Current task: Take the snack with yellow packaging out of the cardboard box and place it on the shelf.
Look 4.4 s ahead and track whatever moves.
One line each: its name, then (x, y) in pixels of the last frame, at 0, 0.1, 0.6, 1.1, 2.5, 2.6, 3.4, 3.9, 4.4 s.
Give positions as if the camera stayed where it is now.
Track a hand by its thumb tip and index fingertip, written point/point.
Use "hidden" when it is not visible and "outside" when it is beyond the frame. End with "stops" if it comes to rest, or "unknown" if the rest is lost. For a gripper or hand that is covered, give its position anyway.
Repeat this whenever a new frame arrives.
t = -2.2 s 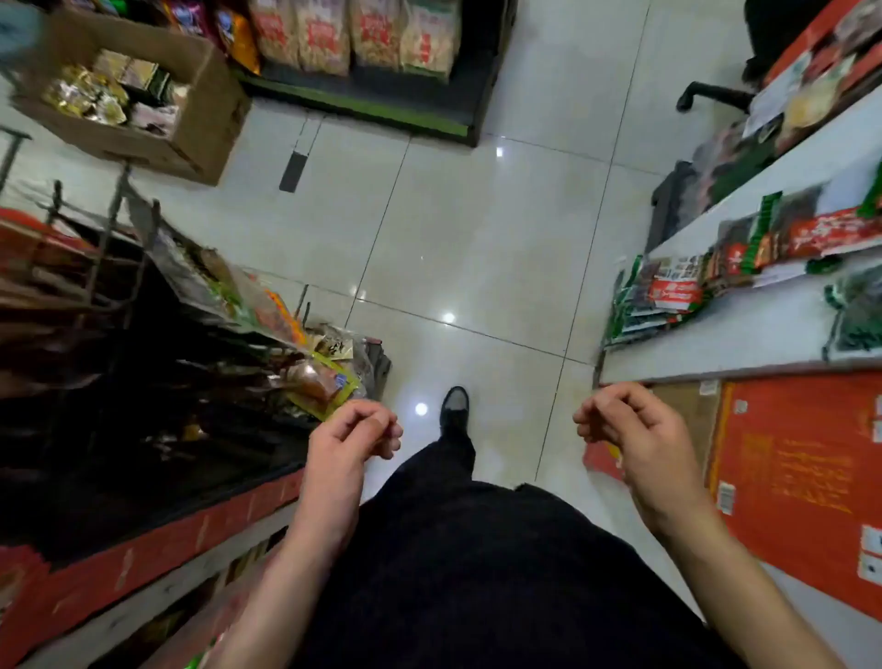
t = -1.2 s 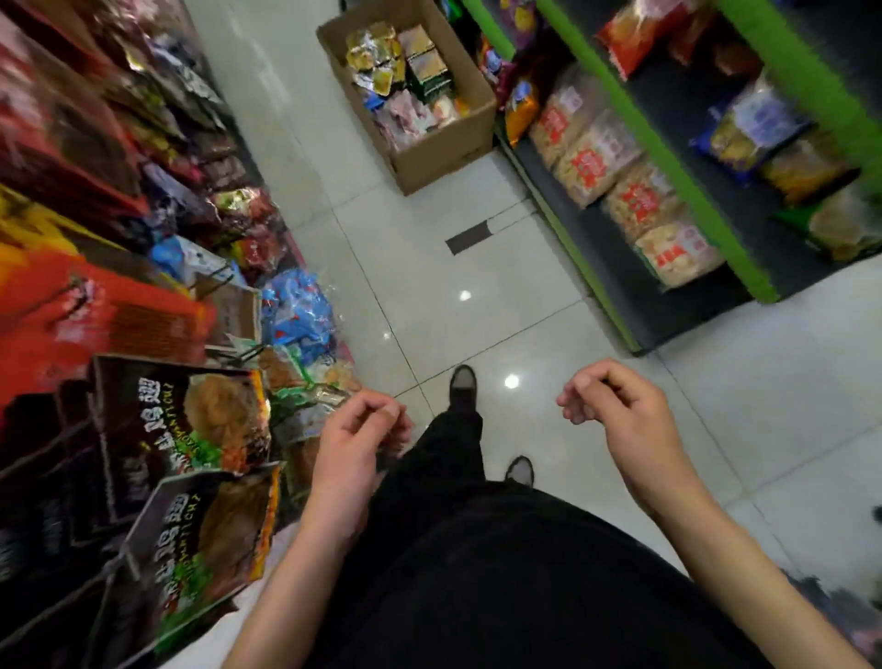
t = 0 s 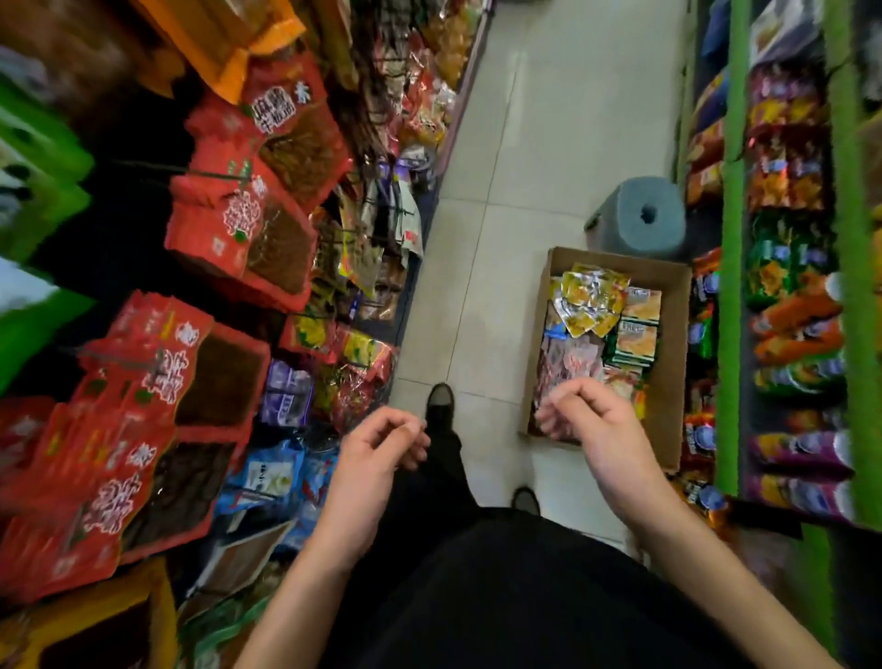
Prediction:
bunch of yellow snack packets: (590, 299) (590, 299) (590, 299) (590, 299) (590, 299) (590, 299) (590, 302) (601, 290) (658, 243)
left hand: (411, 428)/(422, 437) (403, 361)/(413, 366) (399, 99)/(410, 84) outside (684, 180)/(689, 171) (662, 218)/(665, 212) (601, 303)/(588, 303) (604, 287)/(604, 293) (668, 230)/(666, 252)
right hand: (553, 398)/(542, 411) (536, 333)/(523, 342) (541, 138)/(528, 134) outside (624, 191)/(633, 182) (615, 217)/(618, 211) (595, 302)/(583, 314) (603, 281)/(592, 297) (657, 233)/(653, 254)

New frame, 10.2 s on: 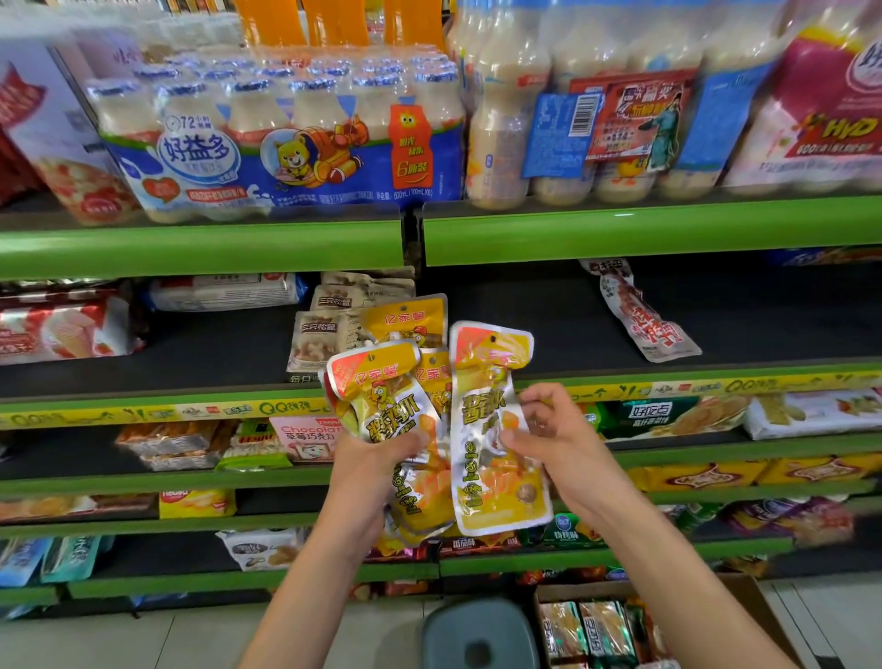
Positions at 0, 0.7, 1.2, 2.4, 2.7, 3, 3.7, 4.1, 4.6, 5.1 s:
bunch of yellow snack packets: (395, 428) (378, 412) (370, 409) (345, 428) (345, 431) (351, 431) (385, 412) (429, 412) (434, 411) (440, 419)
yellow snack packet: (492, 428) (511, 406) (514, 406) (440, 310) (436, 324) (461, 319) stops
yellow snack packet: hidden hidden hidden hidden hidden hidden (419, 359) (460, 369) (529, 397) (577, 407)
left hand: (431, 438)/(417, 406) (402, 419)/(382, 395) (393, 415)/(366, 388) (366, 433)/(349, 397) (363, 434)/(350, 401) (369, 433)/(354, 401) (406, 412)/(395, 392) (456, 413)/(450, 392) (457, 414)/(445, 386) (467, 423)/(444, 392)
right hand: (495, 433)/(509, 404) (503, 448)/(499, 414) (516, 425)/(499, 411) (445, 329)/(454, 318) (454, 335)/(448, 317) (451, 350)/(446, 326) (411, 436)/(425, 388) (457, 424)/(472, 432) (542, 368)/(536, 375) (598, 375)/(580, 364)

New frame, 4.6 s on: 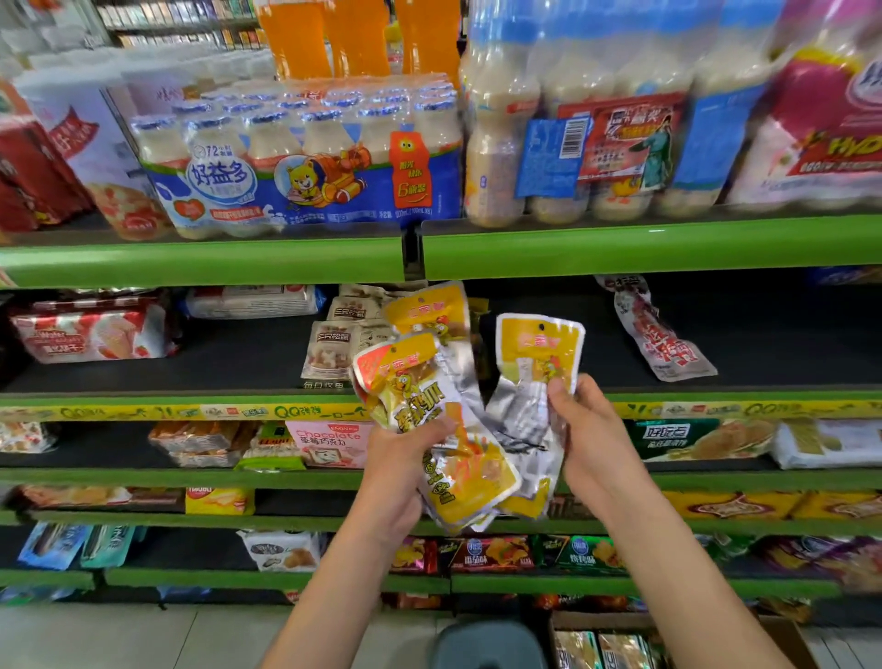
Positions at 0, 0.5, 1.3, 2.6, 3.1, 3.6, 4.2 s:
bunch of yellow snack packets: (434, 421) (439, 429) (462, 441) (469, 435) (451, 436) (434, 437) (398, 420)
yellow snack packet: (528, 411) (625, 431) (741, 474) hidden hidden (706, 488) (535, 347)
left hand: (456, 425)/(446, 396) (465, 434)/(445, 403) (493, 453)/(472, 425) (507, 444)/(475, 408) unknown
right hand: (542, 383)/(535, 389) (600, 392)/(582, 380) (648, 416)/(629, 393) unknown

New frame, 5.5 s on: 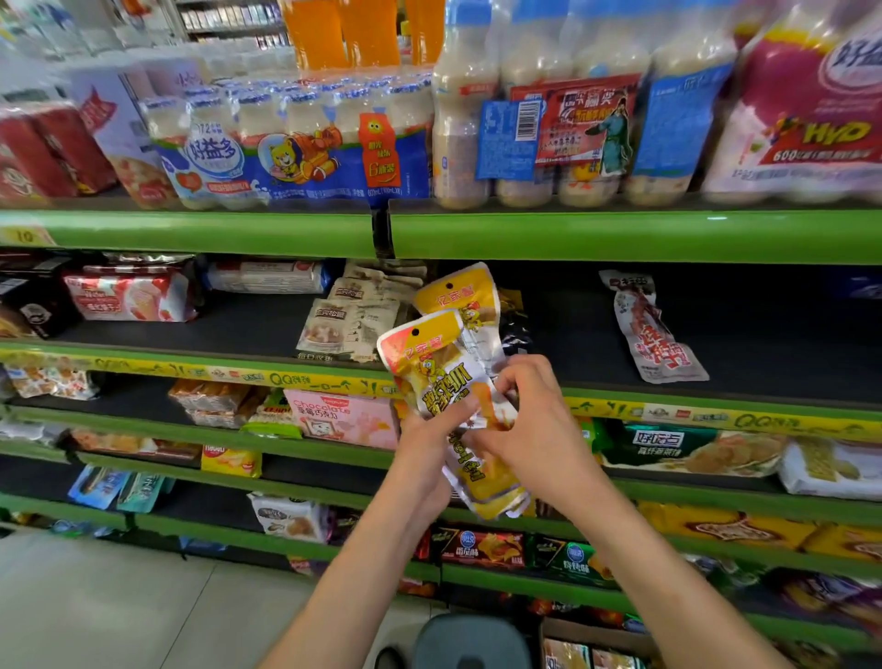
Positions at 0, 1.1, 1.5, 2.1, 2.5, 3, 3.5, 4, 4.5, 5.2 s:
bunch of yellow snack packets: (452, 400) (469, 425) (462, 428) (426, 424) (430, 418) (429, 420) (447, 424) (444, 428) (442, 429) (433, 421)
yellow snack packet: hidden hidden (476, 424) (505, 409) (515, 412) (516, 411) (568, 411) (584, 421) (580, 420) (559, 330)
left hand: (481, 403)/(476, 382) (487, 430)/(487, 400) (473, 416)/(478, 390) (461, 422)/(456, 395) (464, 416)/(460, 397) (461, 417)/(456, 397) (466, 421)/(461, 398) (466, 425)/(453, 398) (470, 424)/(457, 391) (454, 415)/(439, 389)
right hand: (460, 436)/(494, 401) (498, 416)/(488, 378) (479, 448)/(503, 379) (513, 413)/(507, 425) (530, 406)/(515, 407) (529, 408)/(511, 402) (548, 445)/(556, 404) (607, 414)/(549, 406) (595, 415)/(547, 401) (539, 335)/(570, 303)

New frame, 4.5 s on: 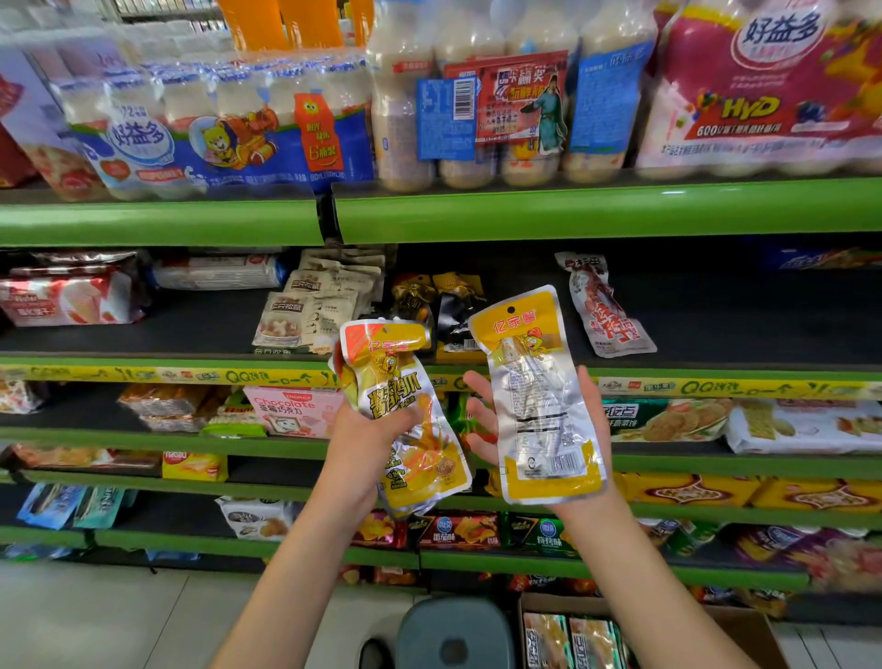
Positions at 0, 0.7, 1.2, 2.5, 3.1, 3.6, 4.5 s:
bunch of yellow snack packets: (402, 414) (394, 407) (386, 410) (360, 426) (362, 420) (368, 414) (437, 397)
yellow snack packet: (458, 316) (458, 316) (458, 316) (470, 290) (453, 299) stops
yellow snack packet: (537, 396) (514, 310) (512, 308) (535, 333) (519, 295) (507, 298) (514, 317)
left hand: (430, 407)/(415, 375) (415, 400)/(399, 375) (411, 404)/(397, 375) (377, 420)/(363, 394) (385, 406)/(352, 386) (390, 408)/(378, 381) (438, 372)/(442, 363)
right hand: (551, 390)/(506, 381) (494, 316)/(525, 284) (504, 323)/(514, 300) (483, 270)/(483, 281) (476, 305)/(497, 295) (467, 308)/(486, 301) (447, 412)/(449, 405)

